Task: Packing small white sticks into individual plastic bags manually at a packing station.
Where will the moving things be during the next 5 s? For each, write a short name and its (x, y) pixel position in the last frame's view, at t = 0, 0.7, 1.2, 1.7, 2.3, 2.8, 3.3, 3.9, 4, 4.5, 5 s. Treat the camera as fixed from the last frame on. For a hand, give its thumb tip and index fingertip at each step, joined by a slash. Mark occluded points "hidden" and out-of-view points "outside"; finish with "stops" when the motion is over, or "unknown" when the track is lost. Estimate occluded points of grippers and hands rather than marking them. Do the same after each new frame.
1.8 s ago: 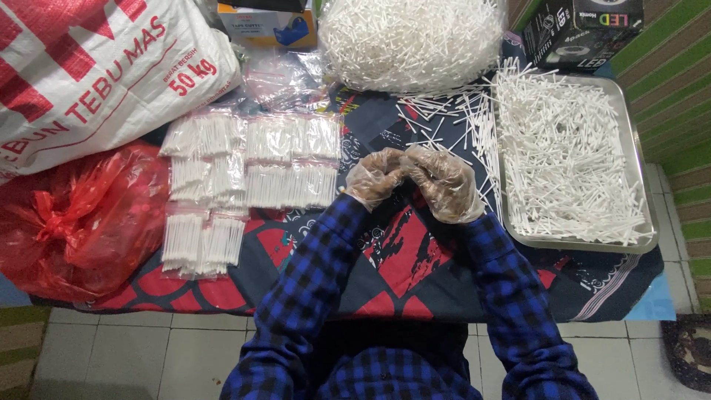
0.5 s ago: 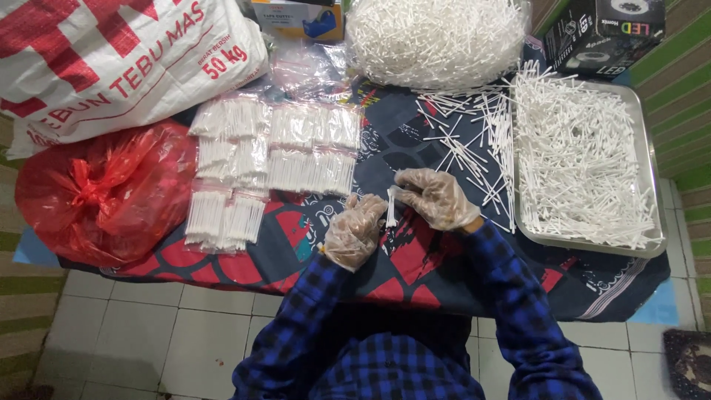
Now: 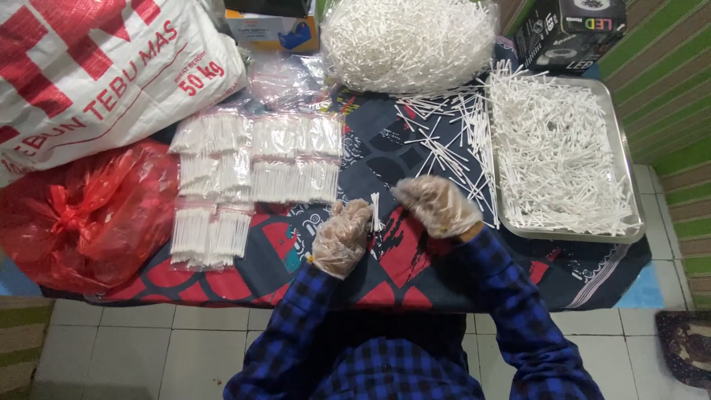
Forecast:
bunch of white sticks: hidden (429, 147) (417, 137) (402, 139) (402, 141) (401, 140) (408, 142) (405, 145) (402, 148) (396, 139) (394, 142)
left hand: (369, 225)/(371, 212) (402, 168)/(407, 161) (407, 150)/(409, 139) (408, 137)/(406, 131) (405, 136)/(399, 125) (404, 138)/(403, 130) (402, 139)/(406, 131) (411, 156)/(413, 146) (409, 155)/(411, 143) (398, 141)/(395, 135) (396, 141)/(394, 135)
right hand: (401, 195)/(400, 189) (447, 155)/(448, 149) (424, 139)/(431, 150) (402, 146)/(408, 139) (400, 162)/(401, 153) (403, 161)/(406, 151) (416, 148)/(414, 144) (417, 142)/(415, 131) (419, 140)/(416, 127) (431, 143)/(432, 138) (428, 146)/(431, 157)

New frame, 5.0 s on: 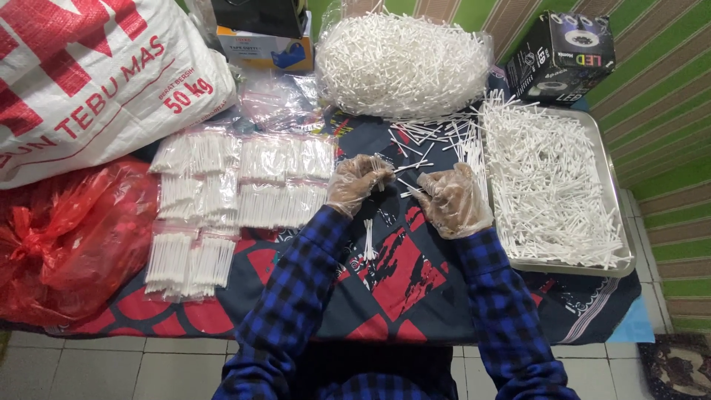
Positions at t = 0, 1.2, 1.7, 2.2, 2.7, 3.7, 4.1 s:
bunch of white sticks: (387, 171) (388, 168) (393, 173) (397, 179) (392, 180) (374, 232) (375, 241)
left hand: (389, 171)/(387, 164) (390, 165)/(386, 156) (397, 174)/(395, 166) (401, 186)/(404, 181) (405, 185)/(409, 181) (365, 225)/(377, 211) (356, 252)/(367, 241)
right hand: (421, 176)/(424, 187) (412, 175)/(412, 177) (396, 181)/(395, 178) (402, 182)/(398, 164) (395, 185)/(394, 171) (382, 241)/(378, 231) (372, 267)/(369, 252)

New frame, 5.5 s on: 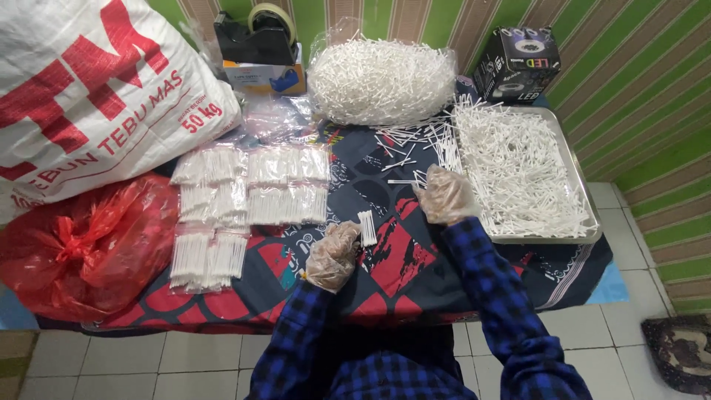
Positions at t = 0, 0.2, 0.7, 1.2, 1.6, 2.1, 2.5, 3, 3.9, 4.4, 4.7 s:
bunch of white sticks: (422, 181) (420, 177) (429, 165) (387, 159) (380, 164) (376, 164) (371, 164) (362, 161) (380, 165) (380, 168) (386, 168)
left hand: (351, 245)/(349, 239) (349, 253)/(350, 241) (369, 186)/(372, 172) (388, 160)/(387, 153) (383, 162)/(379, 159) (383, 164)/(381, 163) (371, 156)/(368, 157) (364, 154)/(362, 153) (378, 163)/(374, 161) (385, 167)/(382, 162) (387, 170)/(388, 166)
right hand: (413, 193)/(432, 181) (422, 185)/(428, 182) (432, 176)/(434, 170) (392, 165)/(396, 137) (377, 179)/(379, 156) (385, 172)/(383, 155) (386, 167)/(382, 164) (370, 184)/(373, 179) (383, 177)/(382, 172) (385, 168)/(382, 164) (390, 160)/(390, 153)

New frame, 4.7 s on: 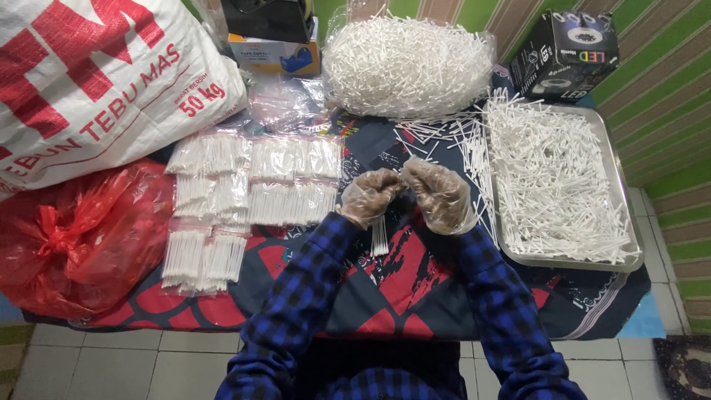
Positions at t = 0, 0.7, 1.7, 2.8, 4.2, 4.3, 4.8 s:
left hand: (401, 179)/(403, 174) (394, 172)/(395, 164) (393, 177)/(398, 171) (410, 193)/(411, 184) (385, 190)/(396, 179) (384, 187)/(393, 179) (394, 190)/(401, 180)
right hand: (406, 171)/(407, 163) (406, 184)/(407, 179) (411, 172)/(411, 170) (413, 188)/(414, 168) (410, 181)/(406, 180) (411, 180)/(408, 174) (404, 180)/(401, 159)

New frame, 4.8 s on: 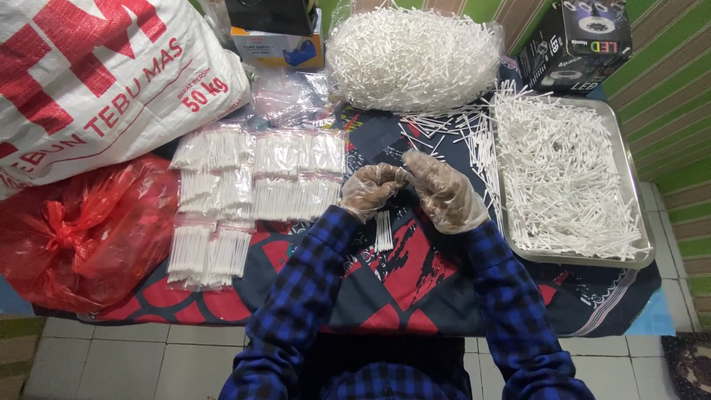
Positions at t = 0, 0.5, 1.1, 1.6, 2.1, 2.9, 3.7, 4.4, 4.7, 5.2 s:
bunch of white sticks: (404, 173) (408, 166) (403, 180) (387, 226) (387, 227) hidden hidden hidden hidden hidden
bunch of white sticks: hidden hidden hidden (422, 161) (422, 161) (414, 166) (420, 163) (408, 162) (408, 165) (402, 163)
left hand: (399, 184)/(406, 173) (400, 183)/(407, 154) (412, 191)/(418, 160) (390, 163)/(389, 150) (386, 163)/(389, 151) (400, 172)/(396, 164) (401, 166)/(398, 162) (418, 165)/(419, 157) (413, 166)/(410, 161) (417, 161)/(411, 159)
right hand: (409, 173)/(406, 151) (412, 171)/(413, 153) (396, 180)/(397, 176) (387, 211)/(390, 217) (393, 202)/(386, 195) (426, 170)/(433, 151) (432, 171)/(434, 166) (415, 162)/(417, 162) (411, 169)/(416, 169) (421, 155)/(424, 152)

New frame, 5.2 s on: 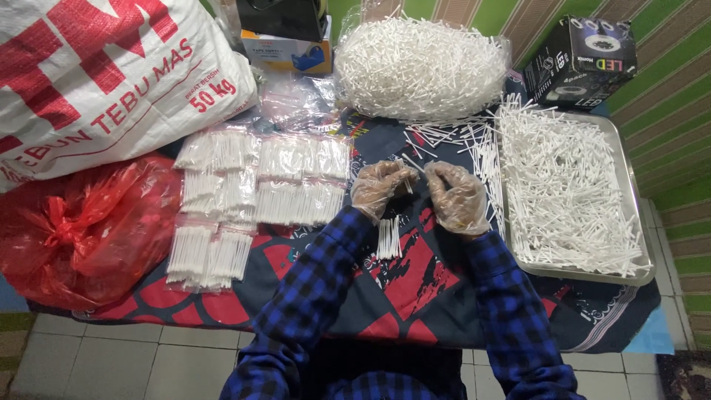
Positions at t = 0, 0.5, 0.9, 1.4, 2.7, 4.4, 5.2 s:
bunch of white sticks: (407, 174) (404, 172) (415, 180) (396, 173) (413, 184) (421, 180) (411, 177)
left hand: (422, 173)/(415, 170) (409, 167)/(404, 160) (405, 168)/(407, 161) (402, 170)/(401, 162) (411, 183)/(412, 180) (430, 180)/(414, 181) (417, 188)/(417, 181)
right hand: (427, 168)/(429, 165) (428, 166)/(431, 168) (429, 171)/(428, 173) (428, 189)/(413, 176) (422, 168)/(422, 173) (429, 177)/(427, 177) (422, 186)/(423, 175)

